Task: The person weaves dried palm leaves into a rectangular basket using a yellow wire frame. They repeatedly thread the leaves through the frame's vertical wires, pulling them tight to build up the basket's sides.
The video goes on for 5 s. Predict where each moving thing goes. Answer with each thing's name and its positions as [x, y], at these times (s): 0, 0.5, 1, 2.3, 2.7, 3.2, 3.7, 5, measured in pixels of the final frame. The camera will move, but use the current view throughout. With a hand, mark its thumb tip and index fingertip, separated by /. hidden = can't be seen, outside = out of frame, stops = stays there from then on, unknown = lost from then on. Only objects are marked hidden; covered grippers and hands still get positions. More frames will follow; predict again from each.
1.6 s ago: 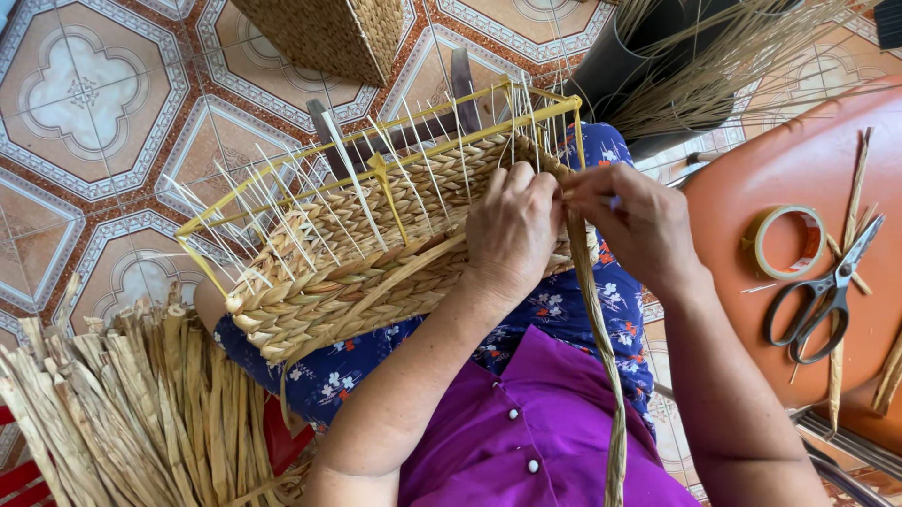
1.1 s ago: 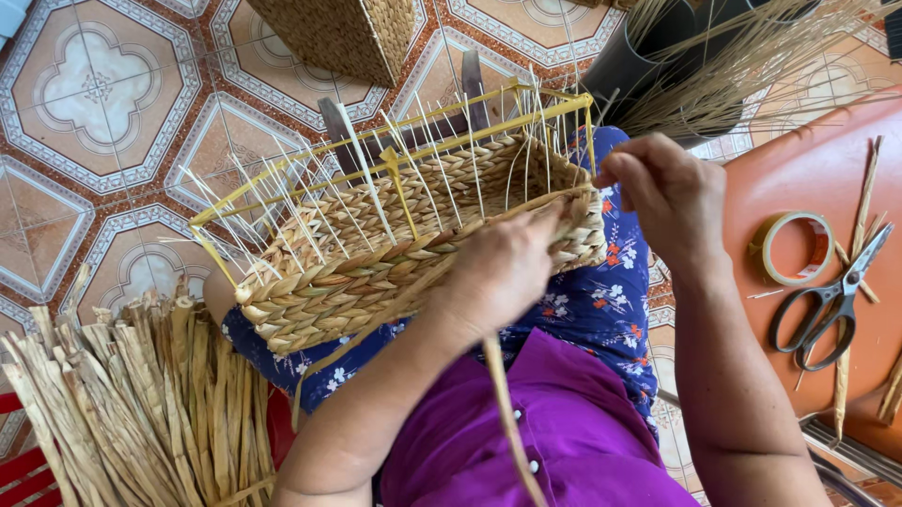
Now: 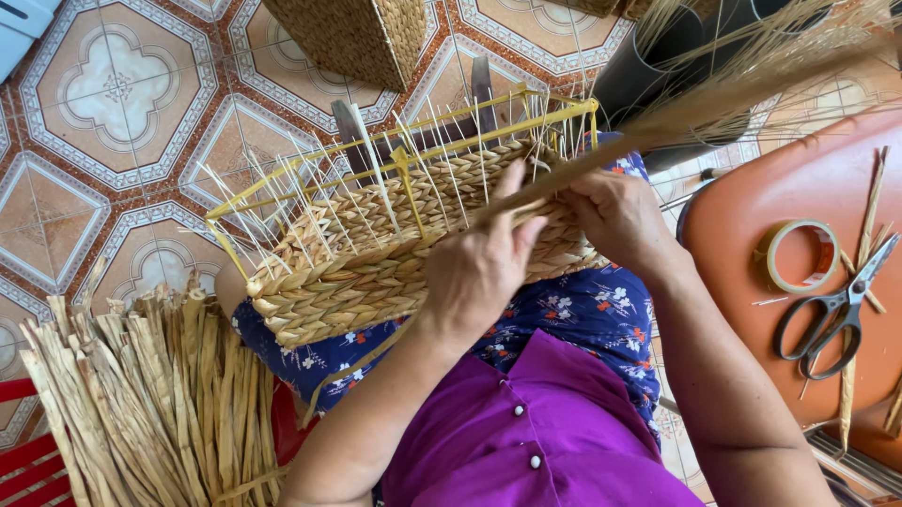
dried leaf strand: [662, 124] [357, 215] [355, 206] [353, 232] [453, 259] [454, 251] [334, 271] [365, 277]
dried leaf strand: [366, 359] [366, 359] [373, 264] [362, 341] [481, 260] [487, 255] hidden [356, 362]
left hand: [529, 223]/[516, 193] [531, 250]/[536, 202] [541, 235]/[525, 208] [529, 250]/[505, 196] [414, 288]/[417, 288] [464, 337]/[453, 296] [479, 221]/[475, 205] [487, 242]/[502, 205]
right hand: [566, 192]/[560, 187] [570, 184]/[579, 171] [538, 199]/[544, 184] [547, 208]/[534, 196] [541, 197]/[545, 189] [532, 195]/[535, 180] [522, 223]/[517, 192] [518, 192]/[522, 179]

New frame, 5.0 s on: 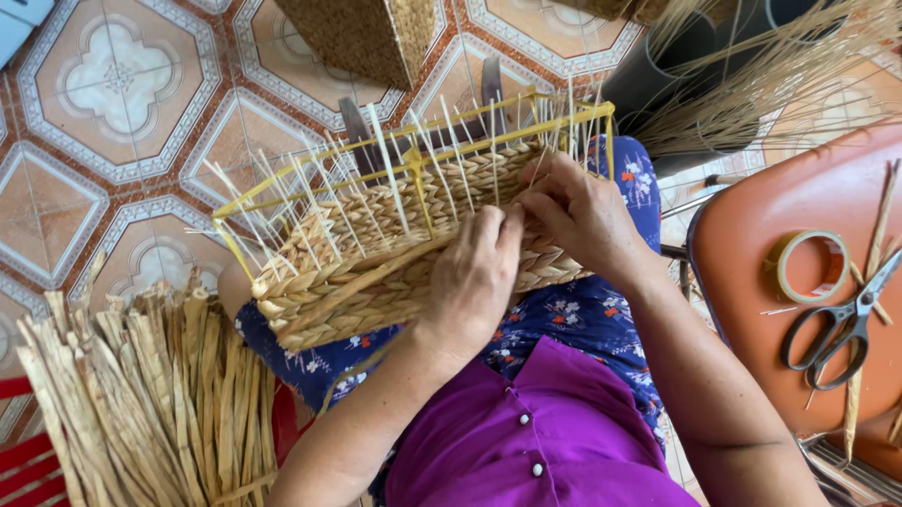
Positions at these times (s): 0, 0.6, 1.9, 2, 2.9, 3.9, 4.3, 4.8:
woven basket with yellow wire frame: [426, 218] [431, 229] [436, 219] [434, 221] [433, 220] [432, 223] [438, 218] [444, 217]
dried leaf strand: [374, 277] [400, 198] [346, 261] [446, 232] [375, 186] [342, 288] [393, 266] [305, 227]
dried leaf strand: [366, 366] [340, 309] [466, 262] [456, 276] [343, 330] [345, 358] [346, 369] [310, 370]
left hand: [497, 244]/[514, 207] [515, 232]/[500, 217] [446, 241]/[414, 206] [433, 242]/[413, 228] [489, 230]/[464, 231] [449, 256]/[454, 226] [411, 215]/[441, 212] [414, 225]/[426, 167]
right hand: [530, 193]/[534, 181] [508, 207]/[512, 196] [506, 215]/[502, 197] [507, 212]/[514, 196] [496, 209]/[498, 199] [494, 200]/[499, 189] [472, 223]/[473, 208] [479, 209]/[473, 198]

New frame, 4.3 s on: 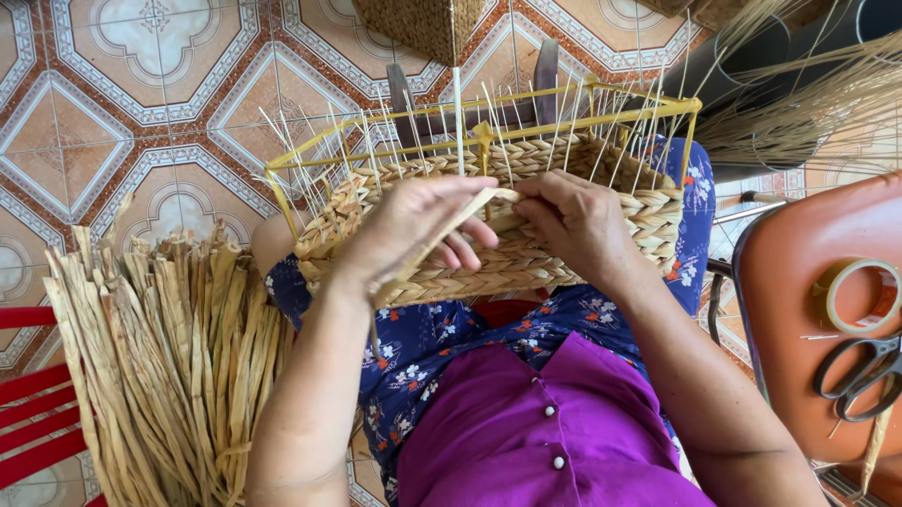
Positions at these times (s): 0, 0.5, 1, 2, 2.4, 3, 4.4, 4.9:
woven basket with yellow wire frame: [486, 197] [491, 197] [490, 199] [489, 199] [490, 199] [494, 194] [524, 193] [515, 192]
dried leaf strand: [437, 239] [358, 187] [475, 222] [530, 100] [525, 135] [401, 221] [428, 227] [378, 238]
dried leaf strand: [375, 338] [338, 335] [481, 248] [469, 251] [464, 252] [447, 279] [499, 236] [459, 200]
left hand: [467, 188]/[494, 190] [482, 196]/[497, 139] [461, 248]/[445, 219] [484, 172]/[481, 169] [455, 197]/[444, 203] [395, 221]/[395, 215] [480, 257]/[478, 240] [465, 198]/[486, 189]
right hand: [521, 206]/[524, 191] [529, 193]/[524, 181] [523, 193]/[529, 183] [500, 199]/[503, 197] [501, 206]/[505, 202] [704, 189]/[705, 174] [607, 214]/[595, 191] [505, 209]/[507, 192]

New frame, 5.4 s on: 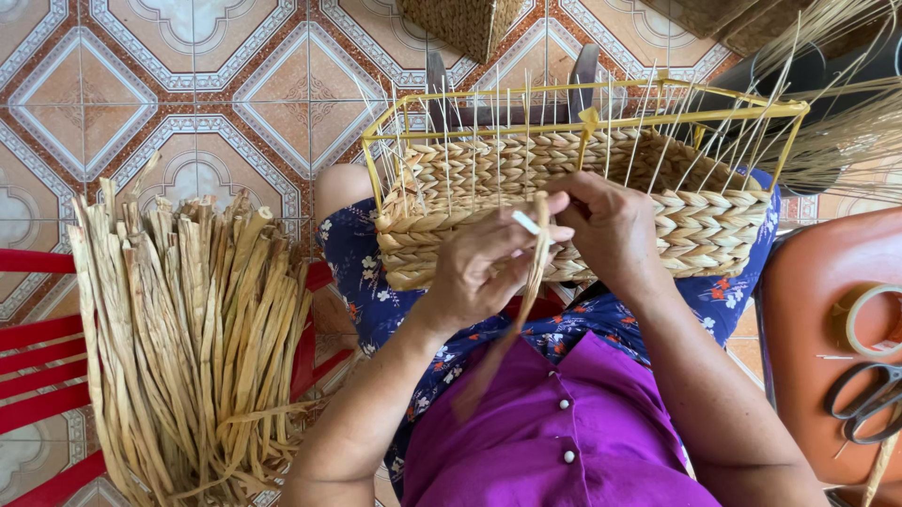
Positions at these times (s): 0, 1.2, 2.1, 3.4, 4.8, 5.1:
dried leaf strand: [533, 282] [413, 298] hidden hidden hidden hidden
dried leaf strand: hidden hidden [351, 302] [345, 300] [339, 300] [326, 227]
left hand: [549, 256]/[560, 242] [126, 275]/[134, 273] [551, 229]/[553, 210] [519, 231]/[527, 209] [477, 206]/[491, 187] [466, 194]/[483, 188]
right hand: [560, 199]/[551, 185] [653, 216]/[650, 219] [579, 216]/[588, 211] [576, 181]/[582, 169] [558, 177]/[552, 168] [509, 209]/[501, 193]

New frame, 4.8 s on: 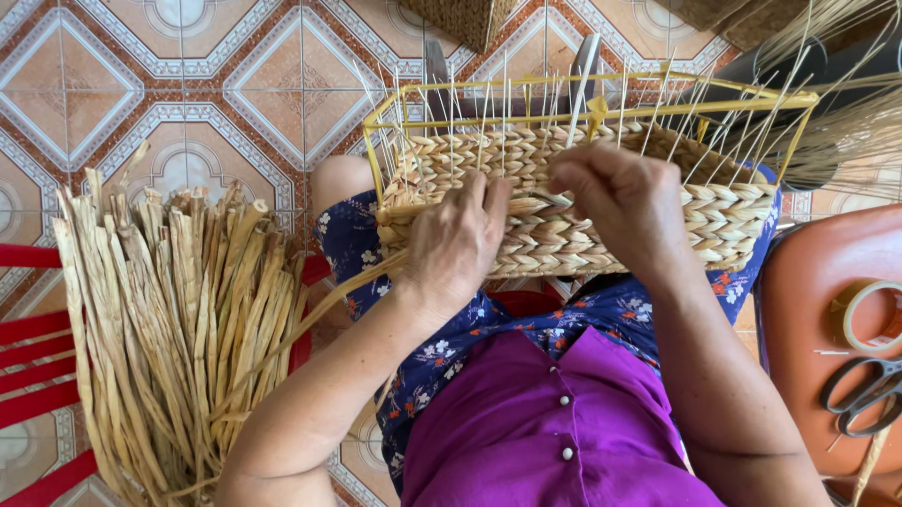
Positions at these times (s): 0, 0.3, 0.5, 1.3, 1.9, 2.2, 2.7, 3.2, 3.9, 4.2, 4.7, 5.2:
dried leaf strand: [335, 296] [324, 221] [415, 171] [441, 318] [343, 256] [348, 243] [334, 268] [348, 236] [367, 189] [376, 168] [272, 264] [327, 246]
left hand: [475, 203]/[489, 184] [465, 191]/[482, 185] [436, 226]/[432, 207] [452, 222]/[483, 229] [457, 204]/[444, 190] [462, 229]/[481, 202] [464, 196]/[454, 184] [451, 214]/[448, 201] [428, 220]/[435, 203] [426, 212]/[405, 207] [438, 189]/[444, 168] [440, 243]/[410, 203]
right hand: [557, 175]/[551, 165] [507, 206]/[500, 190] [512, 192]/[516, 182] [517, 188]/[516, 176] [513, 181]/[519, 173] [517, 182]/[527, 168] [488, 188]/[492, 180] [478, 200]/[477, 189] [468, 203]/[462, 186] [453, 194]/[458, 188] [466, 187]/[462, 180] [452, 187]/[458, 174]

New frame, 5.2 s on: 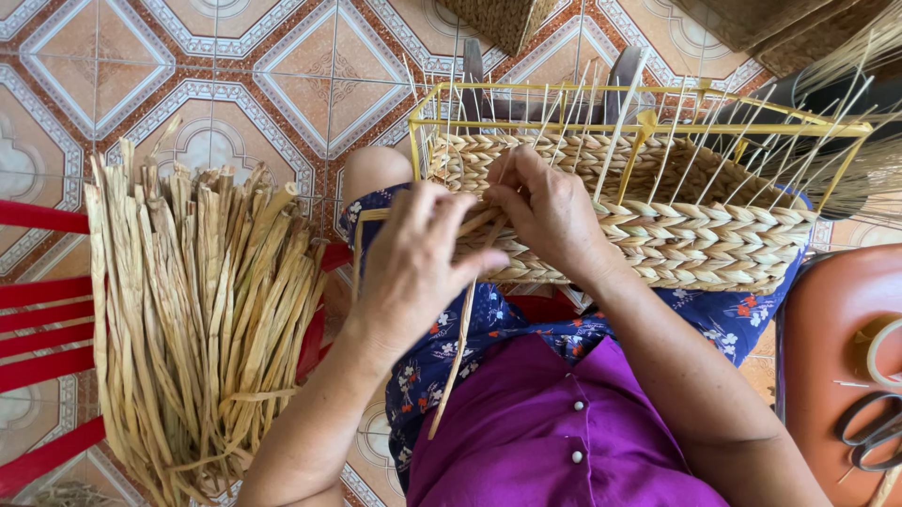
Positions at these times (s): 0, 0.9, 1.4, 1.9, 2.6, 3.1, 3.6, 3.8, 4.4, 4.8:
woven basket with yellow wire frame: [627, 193] [629, 195] [625, 197] [621, 202] [610, 202] [601, 193] [610, 195] [613, 197] [621, 193] [621, 193]
dried leaf strand: [361, 232] [383, 197] [352, 242] [321, 286] [385, 311] [380, 310] [394, 295] hidden hidden hidden
dried leaf strand: hidden hidden hidden hidden hidden [127, 321] [208, 322] [276, 323] [305, 294] [305, 296]
left hand: [478, 239]/[453, 197] [462, 198]/[463, 162] [450, 224]/[440, 200] [436, 212]/[412, 207] [304, 210]/[299, 200] [155, 242]/[149, 248] [122, 193]/[114, 188] [427, 262]/[425, 243] [461, 223]/[455, 200] [465, 221]/[448, 199]
right hand: [496, 185]/[503, 172] [489, 190]/[491, 176] [467, 205]/[458, 200] [472, 198]/[474, 191] [485, 198]/[485, 187] [555, 217]/[544, 214] [488, 214]/[479, 186] [465, 201]/[471, 191] [488, 233]/[490, 226] [476, 199]/[479, 196]

